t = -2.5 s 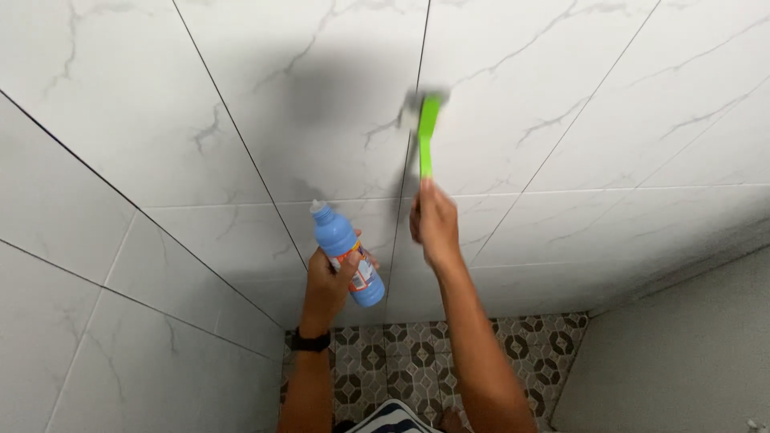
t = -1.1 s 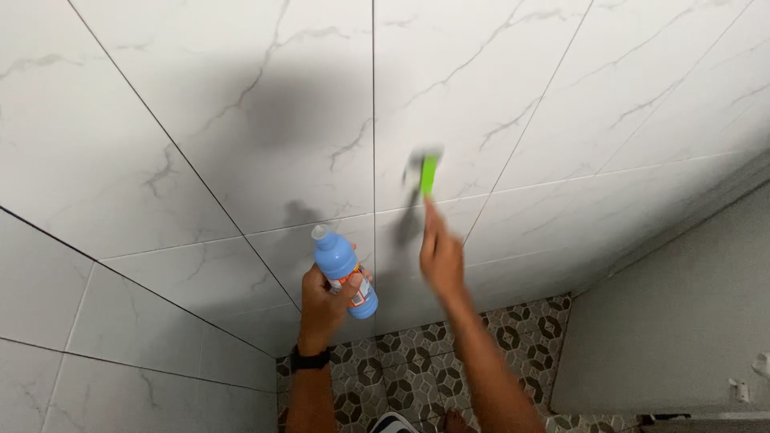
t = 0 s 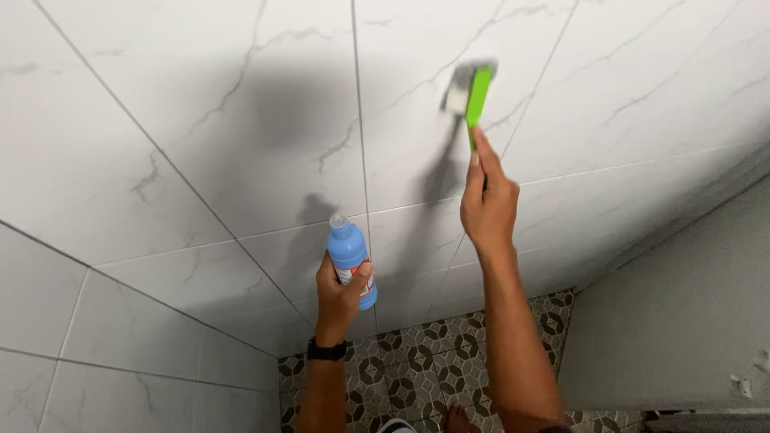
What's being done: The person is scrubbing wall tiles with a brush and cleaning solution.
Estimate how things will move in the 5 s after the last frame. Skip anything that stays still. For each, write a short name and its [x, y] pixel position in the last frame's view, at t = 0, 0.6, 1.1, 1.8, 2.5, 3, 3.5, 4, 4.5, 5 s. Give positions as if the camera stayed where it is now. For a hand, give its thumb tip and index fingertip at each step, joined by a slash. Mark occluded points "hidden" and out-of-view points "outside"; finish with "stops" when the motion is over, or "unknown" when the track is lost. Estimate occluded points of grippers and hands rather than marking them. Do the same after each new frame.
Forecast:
blue cleaner bottle: [351, 262] [365, 256] [357, 252] [344, 245] [341, 189] [335, 189] [301, 118] [296, 44] outside outside
green scrub brush: [474, 118] [495, 153] [451, 243] [473, 197] [515, 147] [465, 239] [498, 134] [533, 0] [484, 104] [440, 197]
left hand: [368, 265]/[361, 254] [381, 259]/[377, 248] [370, 252]/[363, 224] [356, 249]/[351, 238] [357, 189]/[351, 176] [349, 188]/[347, 182] [319, 115]/[310, 107] [328, 42]/outside [345, 11]/outside [314, 2]/outside
right hand: [476, 162]/[476, 136] [495, 183]/[502, 157] [453, 269]/[456, 249] [475, 221]/[476, 202] [518, 178]/[518, 154] [479, 244]/[480, 224] [503, 163]/[503, 142] [528, 51]/[532, 11] [488, 145]/[491, 111] [440, 221]/[446, 195]

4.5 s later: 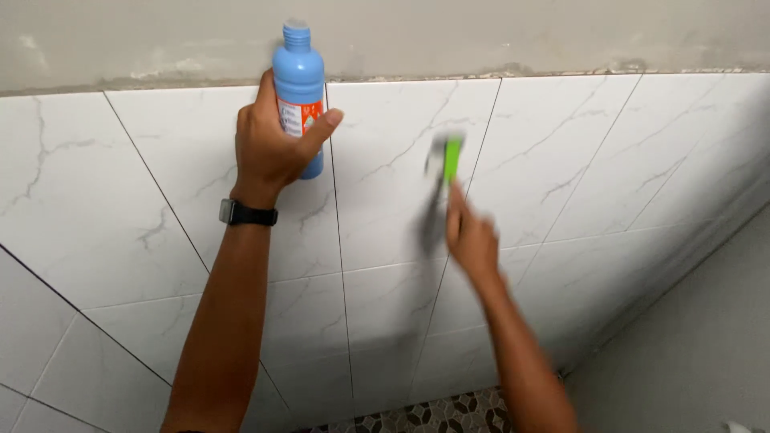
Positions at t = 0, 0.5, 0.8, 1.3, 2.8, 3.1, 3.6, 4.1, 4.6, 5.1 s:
blue cleaner bottle: [301, 102] [295, 100] [297, 87] [288, 77] [282, 65] [276, 67] [284, 68] [285, 71] [283, 76] [278, 83]
green scrub brush: [450, 176] [421, 254] [444, 96] [411, 232] [384, 75] [353, 256] [354, 170] [348, 102] [394, 103] [521, 93]
left hand: [338, 113]/[303, 81] [315, 107]/[273, 82] [315, 98]/[280, 74] [312, 88]/[266, 62] [306, 78]/[267, 59] [303, 80]/[261, 59] [309, 81]/[271, 69] [314, 83]/[275, 71] [310, 84]/[275, 84] [308, 87]/[267, 85]
right hand: [456, 208]/[457, 181] [422, 277]/[426, 253] [448, 133]/[451, 101] [414, 261]/[416, 239] [385, 128]/[388, 87] [355, 288]/[357, 257] [357, 208]/[360, 178] [358, 148]/[354, 109] [401, 140]/[401, 118] [508, 128]/[513, 104]

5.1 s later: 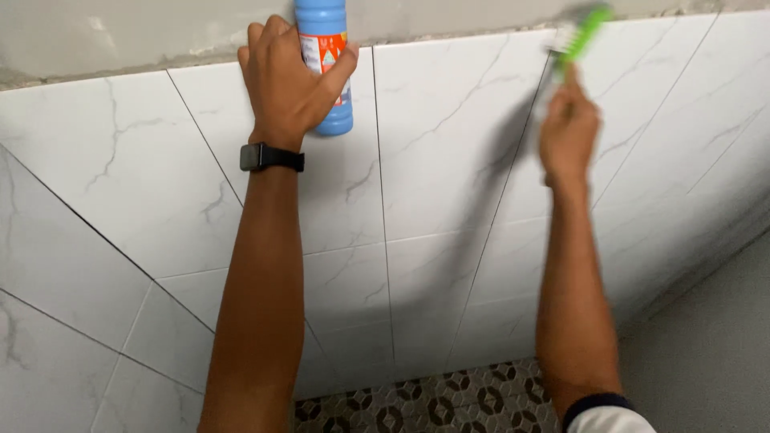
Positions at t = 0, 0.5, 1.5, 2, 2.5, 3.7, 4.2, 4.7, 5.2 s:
blue cleaner bottle: [326, 51] [329, 48] [331, 53] [322, 56] [311, 47] [310, 98] [314, 101] [312, 102] [309, 98]
green scrub brush: [570, 57] [567, 71] [408, 83] [506, 87] [614, 97] [416, 232] [427, 157] [435, 70] [432, 204]
left hand: [355, 54]/[315, 54] [353, 57]/[320, 43] [363, 64]/[329, 53] [353, 66]/[322, 59] [345, 53]/[314, 52] [338, 104]/[319, 94] [340, 106]/[327, 99] [338, 101]/[324, 95] [334, 95]/[323, 93]
right hand: [555, 95]/[561, 70] [557, 106]/[563, 80] [415, 133]/[415, 94] [497, 132]/[489, 121] [591, 126]/[612, 101] [418, 263]/[420, 239] [429, 197]/[433, 166] [435, 113]/[438, 73] [432, 231]/[435, 208]

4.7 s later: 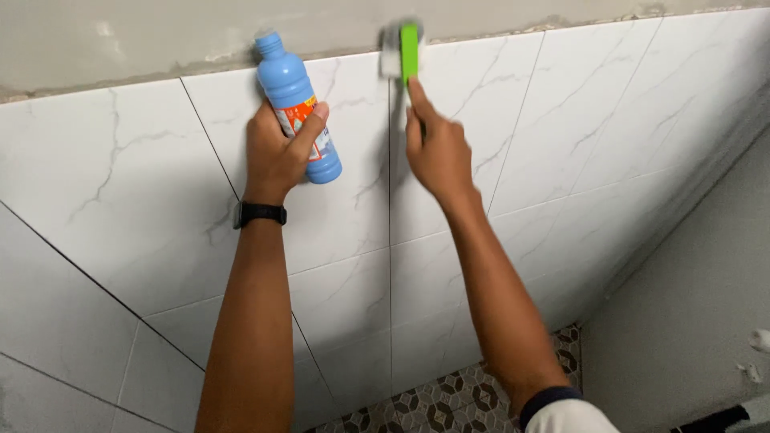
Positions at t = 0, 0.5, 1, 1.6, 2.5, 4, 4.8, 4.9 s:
blue cleaner bottle: [298, 111] [295, 107] [299, 110] [296, 106] [315, 89] [297, 71] [299, 65] [302, 65]
green scrub brush: [410, 72] [418, 201] [415, 64] [433, 198] [410, 220] [463, 170] [504, 80] [520, 48]
left hand: [324, 108]/[309, 103] [319, 102]/[307, 101] [325, 109]/[308, 104] [324, 105]/[303, 101] [345, 95]/[315, 68] [325, 73]/[304, 60] [325, 68]/[308, 51] [329, 68]/[310, 51]
right hand: [414, 112]/[413, 75] [421, 226]/[421, 204] [422, 108]/[419, 73] [434, 227]/[435, 203] [413, 245]/[414, 220] [464, 202]/[466, 178] [504, 114]/[506, 85] [519, 85]/[517, 58]

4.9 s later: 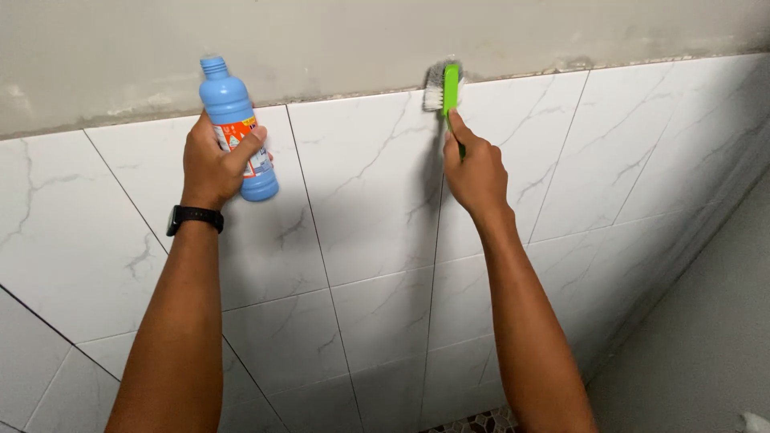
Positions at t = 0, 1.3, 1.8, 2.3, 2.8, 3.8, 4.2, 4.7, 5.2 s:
blue cleaner bottle: [238, 129] [240, 135] [239, 135] [233, 131] [229, 132] [235, 136] [239, 138] [237, 142] [243, 146]
green scrub brush: [450, 106] [436, 117] [425, 124] [415, 164] [404, 185] [390, 178] [394, 127] [388, 189] [382, 242]
left hand: [262, 131]/[247, 116] [266, 136]/[251, 125] [265, 136]/[248, 126] [258, 131]/[244, 120] [257, 133]/[240, 124] [263, 137]/[242, 120] [264, 140]/[247, 129] [263, 144]/[247, 131] [271, 149]/[248, 133]
right hand: [451, 138]/[450, 114] [440, 157]/[438, 130] [429, 158]/[427, 135] [419, 198]/[418, 175] [410, 215]/[407, 190] [397, 212]/[396, 186] [399, 165]/[398, 137] [392, 224]/[391, 198] [383, 275]/[385, 250]

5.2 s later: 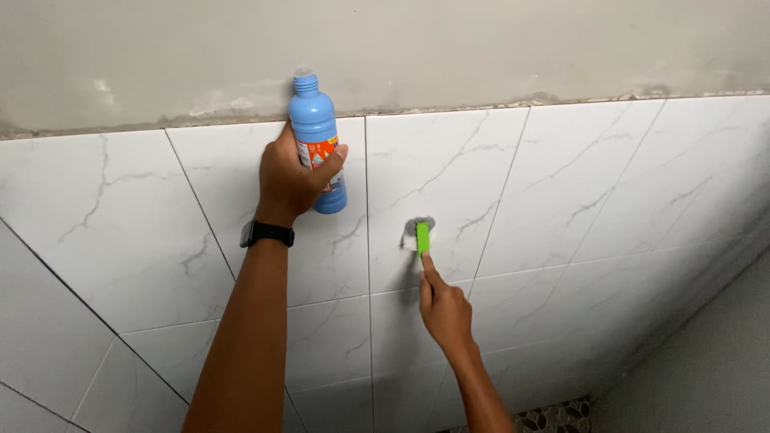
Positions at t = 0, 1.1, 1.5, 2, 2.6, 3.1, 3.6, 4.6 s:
green scrub brush: [423, 248] [408, 220] [401, 165] [390, 204] [386, 215] [552, 146] [522, 137] [400, 174]
right hand: [422, 280]/[426, 256] [411, 258]/[415, 226] [403, 209]/[403, 169] [392, 244]/[395, 207] [390, 251]/[390, 219] [539, 172]/[541, 153] [523, 167]/[523, 146] [404, 216]/[406, 190]

